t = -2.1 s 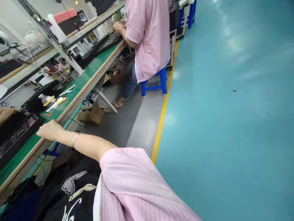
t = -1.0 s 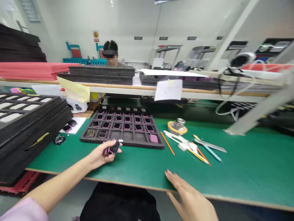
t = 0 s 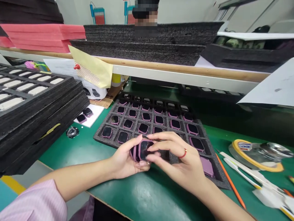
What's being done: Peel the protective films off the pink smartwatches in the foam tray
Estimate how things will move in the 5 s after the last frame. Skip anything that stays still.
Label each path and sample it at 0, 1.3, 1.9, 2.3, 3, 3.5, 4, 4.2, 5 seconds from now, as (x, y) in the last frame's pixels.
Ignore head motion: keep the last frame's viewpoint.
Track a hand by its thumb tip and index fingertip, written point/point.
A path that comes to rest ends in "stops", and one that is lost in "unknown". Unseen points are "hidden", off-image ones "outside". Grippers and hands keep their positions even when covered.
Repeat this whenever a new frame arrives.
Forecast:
pink smartwatch: (146, 150) (144, 151) (144, 151) (145, 152) (146, 152) (146, 155) (177, 154) (179, 154) (179, 154)
pink smartwatch: (138, 152) (134, 153) (134, 152) (136, 153) (135, 153) (135, 156) (140, 154) (146, 155) (145, 155)
pink smartwatch: (133, 152) (130, 153) (130, 153) (131, 154) hidden hidden (135, 159) (137, 156) (136, 156)
clear protective film: hidden (143, 151) (153, 145) (146, 152) hidden hidden hidden hidden hidden
left hand: (143, 134)/(150, 150) (140, 135)/(153, 146) (140, 134)/(155, 146) (140, 135)/(153, 146) (142, 135)/(149, 149) (145, 138)/(152, 152) (150, 143)/(150, 156) (150, 141)/(156, 156) (145, 141)/(148, 155)
right hand: (146, 155)/(149, 151) (141, 161)/(144, 139) (167, 158)/(157, 150) (167, 177)/(144, 163) (143, 162)/(147, 141) (144, 163)/(145, 142) (181, 157)/(177, 145) (165, 165)/(163, 148) (142, 168)/(150, 163)

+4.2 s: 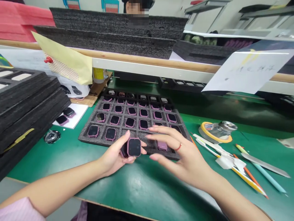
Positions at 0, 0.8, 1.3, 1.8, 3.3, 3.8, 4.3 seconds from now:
pink smartwatch: (134, 147) (133, 147) (133, 145) (134, 149) (137, 151) (135, 150) (148, 132)
pink smartwatch: (125, 150) (124, 150) (124, 150) (123, 153) (125, 151) (124, 153) (128, 157)
left hand: (136, 133)/(143, 146) (132, 134)/(136, 147) (131, 130)/(137, 145) (128, 131)/(144, 144) (131, 132)/(141, 149) (134, 133)/(142, 150) (132, 132)/(137, 162)
right hand: (152, 153)/(148, 138) (131, 160)/(138, 154) (136, 150)/(138, 152) (132, 161)/(134, 134) (131, 160)/(132, 139) (135, 155)/(132, 137) (146, 138)/(145, 128)

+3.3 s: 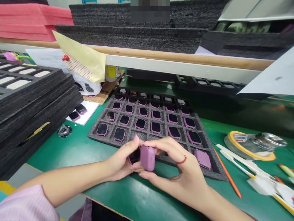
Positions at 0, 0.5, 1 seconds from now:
pink smartwatch: (147, 158) (145, 156) (161, 137)
pink smartwatch: (135, 156) (133, 158) (137, 163)
left hand: (143, 136)/(153, 156) (146, 137)/(153, 157) (144, 135)/(146, 170)
right hand: (141, 167)/(143, 144) (145, 162)/(143, 142) (158, 143)/(158, 132)

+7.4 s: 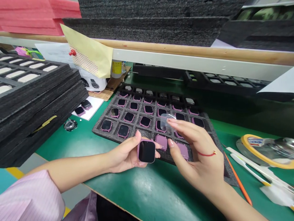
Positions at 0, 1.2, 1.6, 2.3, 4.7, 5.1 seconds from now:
pink smartwatch: (147, 151) (147, 152) (147, 153) (146, 153) (141, 136) (141, 136)
clear protective film: (167, 122) (168, 129) (150, 152) hidden hidden hidden
right hand: (170, 141)/(169, 124) (171, 144)/(167, 140) (177, 170)/(154, 160) (146, 159)/(147, 141) unknown

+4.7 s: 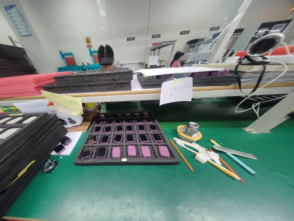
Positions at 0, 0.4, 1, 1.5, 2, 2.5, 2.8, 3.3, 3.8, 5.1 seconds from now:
pink smartwatch: (157, 138) (157, 137) (145, 137) (147, 137) (132, 152) (134, 156) (134, 157) (135, 159) (131, 164) (135, 161)
pink smartwatch: (143, 138) (143, 138) (142, 140) (142, 139) (124, 152) (126, 155) (127, 155) (128, 157) (123, 160) (126, 159)
pink smartwatch: (86, 153) (86, 153) (92, 147) (104, 149) (116, 153) (122, 155) (123, 155) (124, 157) (119, 159) (122, 159)
pink smartwatch: (102, 152) (102, 152) (102, 152) (105, 155) (115, 157) (118, 156) (119, 156) (120, 159) (116, 160) (119, 160)

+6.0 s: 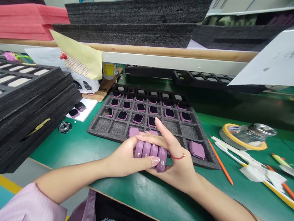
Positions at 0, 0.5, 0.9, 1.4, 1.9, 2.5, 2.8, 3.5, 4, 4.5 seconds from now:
pink smartwatch: (162, 160) (160, 157) (161, 160) (163, 159) (153, 156) (151, 152) (148, 151) (149, 153) (149, 155) (147, 151)
pink smartwatch: (154, 153) (152, 156) (152, 158) (155, 157) (145, 152) (139, 153) (136, 151) (137, 151) (139, 149) (136, 152)
pink smartwatch: (146, 151) (143, 155) (144, 158) (147, 159) (139, 149) (134, 152) (131, 151) (131, 151) (134, 147) (132, 151)
pink smartwatch: (139, 150) (135, 154) (136, 158) (139, 161) (133, 146) (128, 150) (126, 149) (125, 150) (130, 144) (128, 149)
clear protective film: hidden hidden hidden hidden hidden (170, 144) (149, 150) (165, 145) (153, 156) hidden
left hand: (163, 159)/(162, 142) (166, 179)/(161, 146) (161, 172)/(163, 149) (164, 177)/(168, 147) (157, 151)/(161, 145) (143, 140)/(160, 145) (137, 138)/(160, 150) (139, 142)/(155, 142) (146, 149)/(154, 144) (138, 137)/(156, 146)
right hand: (141, 158)/(155, 122) (165, 171)/(165, 118) (169, 134)/(148, 121) (139, 171)/(142, 123) (140, 157)/(145, 124) (175, 141)/(180, 146) (144, 164)/(147, 135) (179, 167)/(168, 160) (143, 166)/(144, 138) (148, 156)/(146, 137)

